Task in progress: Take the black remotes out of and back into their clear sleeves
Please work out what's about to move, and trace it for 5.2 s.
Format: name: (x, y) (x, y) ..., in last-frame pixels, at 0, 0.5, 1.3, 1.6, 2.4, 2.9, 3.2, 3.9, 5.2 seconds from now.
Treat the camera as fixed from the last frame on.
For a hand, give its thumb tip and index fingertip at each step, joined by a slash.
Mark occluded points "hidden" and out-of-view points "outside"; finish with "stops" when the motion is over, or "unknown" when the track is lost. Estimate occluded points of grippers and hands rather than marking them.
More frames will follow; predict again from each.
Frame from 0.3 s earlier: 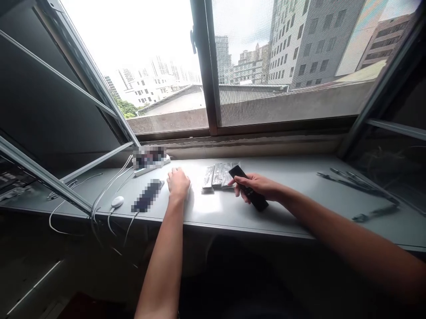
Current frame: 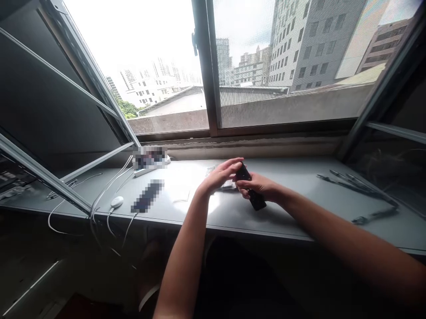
black remote control: (250, 186) (247, 170) stops
left hand: (238, 165)/(241, 160) (220, 152)/(223, 152) (209, 159)/(214, 160) (209, 160)/(215, 161) stops
right hand: (235, 182)/(237, 184) (247, 162)/(238, 166) (247, 164)/(241, 166) (248, 164)/(239, 166) (246, 165)/(240, 166) (250, 163)/(241, 166) (248, 163)/(244, 165) (249, 163)/(240, 166) (239, 177)/(234, 170)

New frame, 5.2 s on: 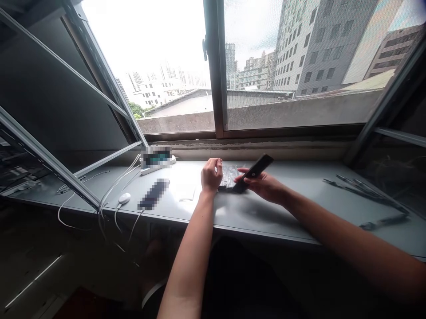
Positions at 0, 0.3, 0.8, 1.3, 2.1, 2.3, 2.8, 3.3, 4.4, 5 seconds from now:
black remote control: (254, 173) (254, 174) (252, 172) (248, 166) (260, 163) (259, 171) (256, 180) (255, 180) (248, 177) (248, 177)
left hand: (218, 161)/(223, 163) (218, 162)/(223, 163) (218, 162)/(223, 163) (218, 161)/(223, 163) (218, 162)/(223, 163) (218, 162)/(223, 163) (217, 161)/(222, 163) (215, 162)/(219, 163) (210, 169)/(207, 171) (207, 169)/(203, 171)
right hand: (245, 178)/(240, 171) (253, 166)/(243, 168) (254, 166)/(246, 167) (248, 172)/(247, 167) (257, 162)/(256, 160) (256, 169)/(260, 161) (253, 174)/(253, 171) (251, 174)/(252, 172) (245, 191)/(243, 185) (248, 186)/(247, 188)

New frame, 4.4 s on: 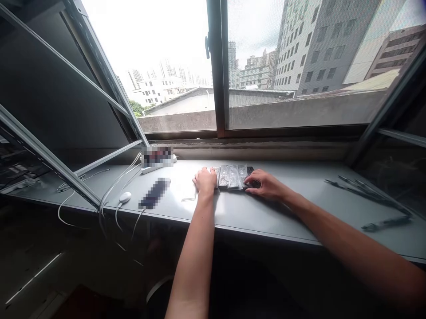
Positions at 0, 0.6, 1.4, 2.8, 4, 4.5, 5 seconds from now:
black remote control: (243, 176) (243, 176) (246, 172) (242, 166) (238, 174) (242, 174) (243, 177)
clear plastic sleeve: (243, 176) (243, 176) (246, 172) (242, 165) (238, 174) stops
left hand: (211, 168)/(208, 170) (208, 169)/(204, 171) (242, 175)/(250, 168) (233, 162)/(229, 147) (214, 155)/(221, 165) (223, 154)/(231, 159) (227, 155)/(234, 156)
right hand: (246, 190)/(244, 185) (250, 186)/(248, 188) (253, 171)/(251, 170) (248, 173)/(243, 172) (247, 177)/(244, 177) (247, 182)/(248, 188) (246, 185)/(247, 190)

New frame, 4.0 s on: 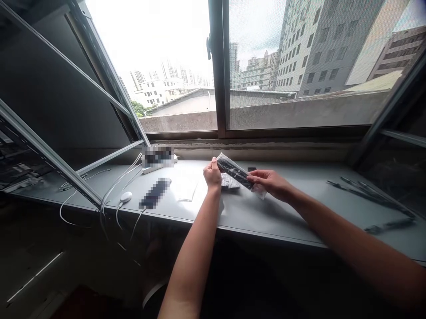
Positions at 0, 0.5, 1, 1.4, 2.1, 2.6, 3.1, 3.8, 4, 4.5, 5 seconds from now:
black remote control: (239, 175) (243, 175) (244, 178) (247, 179) (252, 184) (253, 183) (255, 185) (259, 185) (261, 178) (258, 180) (258, 180)
clear plastic sleeve: (239, 175) (242, 174) (241, 175) (242, 172) (240, 167) (238, 163) (236, 161) (232, 164) stops
left hand: (215, 155)/(222, 165) (224, 155)/(232, 159) (228, 155)/(235, 157) (231, 156)/(236, 164) (236, 158)/(241, 170) (238, 159)/(242, 172) (240, 161)/(243, 173) (225, 155)/(229, 162) (221, 156)/(225, 160) (230, 156)/(235, 155) (227, 157)/(230, 155)
right hand: (248, 177)/(245, 178) (247, 182)/(249, 188) (247, 185)/(247, 190) (247, 184)/(246, 188) (248, 186)/(249, 190) (248, 184)/(249, 189) (248, 184)/(249, 189) (247, 181)/(245, 184) (250, 175)/(247, 177) (248, 178)/(239, 170) (248, 179)/(239, 172)

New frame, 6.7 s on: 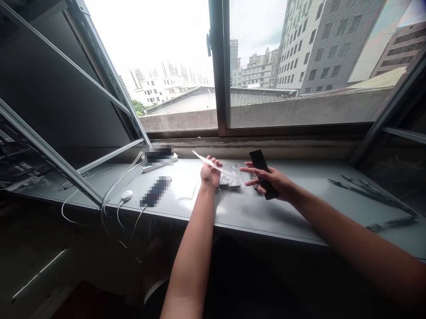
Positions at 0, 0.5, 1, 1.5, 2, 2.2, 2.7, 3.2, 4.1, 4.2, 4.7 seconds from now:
black remote control: (263, 175) (256, 187) (255, 185) (256, 187) (256, 186) (256, 184) (257, 183) (256, 180) (255, 170) stops
clear plastic sleeve: (213, 165) (220, 171) (226, 164) (194, 165) (190, 179) (189, 185) (188, 186) (182, 183) stops
left hand: (213, 161)/(209, 157) (219, 157)/(218, 149) (222, 156)/(225, 154) (195, 167)/(196, 165) (191, 175)/(191, 171) (193, 173)/(189, 172) (194, 179)/(192, 172) (230, 154)/(230, 159) (207, 156)/(213, 157) (208, 156)/(214, 157) (213, 156)/(218, 157)
right hand: (252, 170)/(245, 165) (246, 184)/(235, 183) (244, 182)/(234, 180) (246, 183)/(236, 182) (245, 183)/(236, 182) (245, 180)/(238, 177) (246, 180)/(239, 177) (249, 171)/(244, 175) (253, 167)/(252, 169) (253, 167)/(252, 167) (258, 162)/(249, 164)

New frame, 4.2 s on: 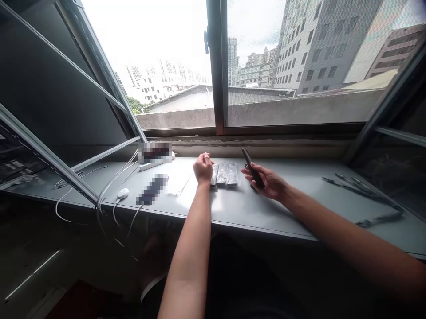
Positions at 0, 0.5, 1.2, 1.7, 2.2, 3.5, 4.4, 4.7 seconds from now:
black remote control: (253, 169) (253, 167) (252, 172) (251, 171) (249, 173) (248, 172) (244, 175) (248, 169)
left hand: (206, 154)/(211, 156) (210, 154)/(215, 155) (214, 156)/(219, 157) stops
right hand: (250, 165)/(248, 165) (255, 161)/(246, 162) (251, 166)/(244, 165) (249, 167)/(245, 167) (247, 167)/(241, 168) (240, 178)/(239, 171) (242, 172)/(243, 158) (246, 169)/(242, 161)

